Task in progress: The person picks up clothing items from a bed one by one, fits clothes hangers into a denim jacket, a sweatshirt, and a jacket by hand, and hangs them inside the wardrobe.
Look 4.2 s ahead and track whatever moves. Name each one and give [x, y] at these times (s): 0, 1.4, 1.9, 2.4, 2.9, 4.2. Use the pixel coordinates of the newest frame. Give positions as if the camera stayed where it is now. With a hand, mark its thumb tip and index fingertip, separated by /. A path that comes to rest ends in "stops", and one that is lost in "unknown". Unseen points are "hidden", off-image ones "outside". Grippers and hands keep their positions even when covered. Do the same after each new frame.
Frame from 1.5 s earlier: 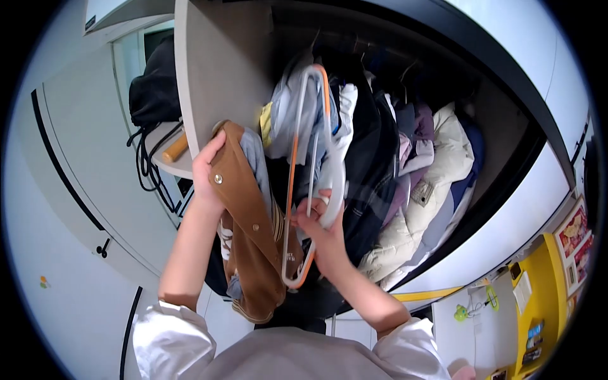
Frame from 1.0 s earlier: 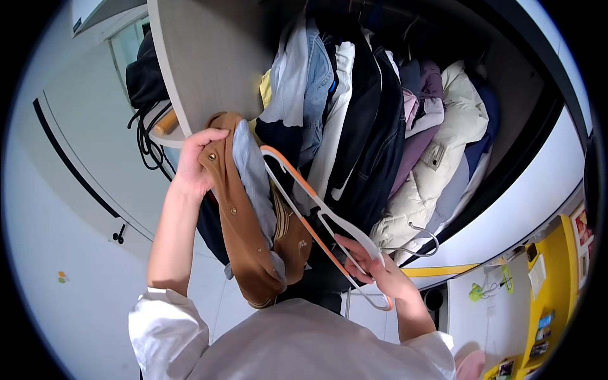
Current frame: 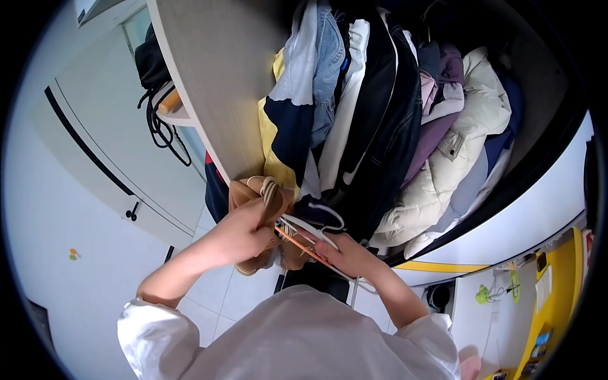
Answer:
brown jacket with striped collar: [266, 220] [243, 248] [242, 239] [244, 235] [239, 234] [359, 235]
white and orange clothes hanger: [312, 239] [217, 233] [221, 213] [228, 215] [218, 213] [387, 189]
left hand: [269, 231]/[282, 210] [173, 251]/[165, 244] [182, 243]/[172, 241] [194, 244]/[181, 244] [183, 232]/[178, 225] [302, 180]/[305, 138]
right hand: [316, 242]/[310, 239] [298, 189]/[298, 184] [293, 170]/[293, 163] [287, 166]/[283, 152] [298, 208]/[288, 190] [443, 236]/[437, 218]

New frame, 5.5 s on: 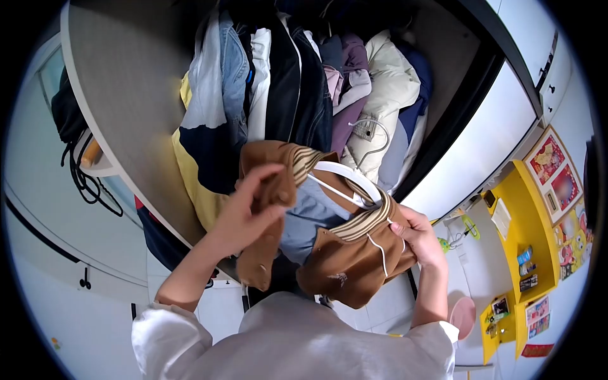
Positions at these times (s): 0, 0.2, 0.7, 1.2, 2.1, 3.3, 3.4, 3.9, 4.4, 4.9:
brown jacket with striped collar: [321, 228] [314, 237] [297, 244] [304, 245] [264, 255] [201, 135] [197, 126] [209, 121] [217, 123] [212, 112]
white and orange clothes hanger: [344, 179] [359, 196] [331, 194] [305, 193] [272, 180] [189, 35] [192, 28] [205, 20] [210, 25] [209, 27]
left hand: [277, 207]/[279, 171] [249, 241]/[256, 220] [210, 218]/[218, 211] [249, 218]/[242, 187] [192, 196]/[172, 171] [174, 97]/[176, 88] [157, 91]/[174, 80] [179, 63]/[184, 55] [202, 75]/[210, 68] [192, 114]/[183, 101]
right hand: [391, 223]/[384, 208] [400, 222]/[393, 205] [379, 215]/[368, 200] [366, 219]/[352, 205] [329, 247]/[304, 216] [169, 48]/[165, 49] [173, 40]/[171, 40] [182, 20]/[184, 23] [194, 32]/[198, 38] [196, 156]/[178, 126]

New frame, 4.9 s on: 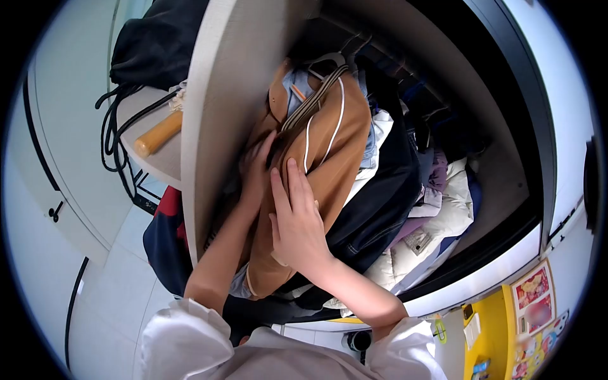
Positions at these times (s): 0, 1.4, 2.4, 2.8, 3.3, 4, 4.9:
brown jacket with striped collar: [309, 171] [287, 173] [295, 157] [292, 157] [296, 144] [292, 145] [289, 151]
left hand: [278, 153]/[273, 132] [247, 258]/[232, 238] [237, 209]/[234, 199] [240, 236]/[226, 223] [224, 212]/[222, 203] [253, 231]/[240, 217] [239, 235]/[228, 221]
right hand: [279, 214]/[279, 174] [254, 199]/[254, 195] [233, 239]/[227, 221] [240, 212]/[237, 194] [230, 220]/[231, 214] [231, 210]/[231, 205] [251, 214]/[249, 196]

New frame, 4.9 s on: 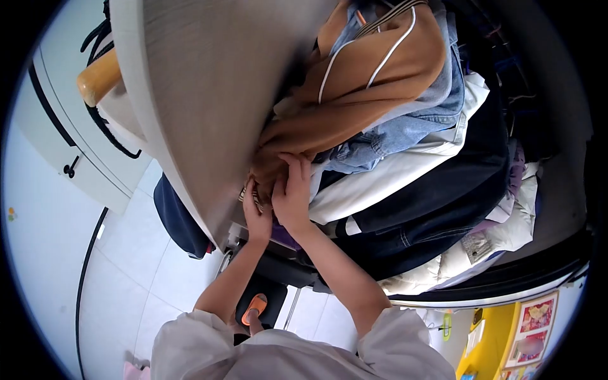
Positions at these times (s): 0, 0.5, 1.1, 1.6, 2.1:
brown jacket with striped collar: [342, 100] [337, 91] [333, 95] [332, 102] [329, 101]
left hand: [266, 197]/[254, 179] [268, 178]/[257, 158] [279, 172]/[278, 157] [292, 166]/[285, 158] [280, 192]/[283, 176]
right hand: [284, 177]/[283, 154] [298, 201]/[297, 176] [296, 172]/[293, 152] [322, 187]/[319, 168] [287, 190]/[287, 173]

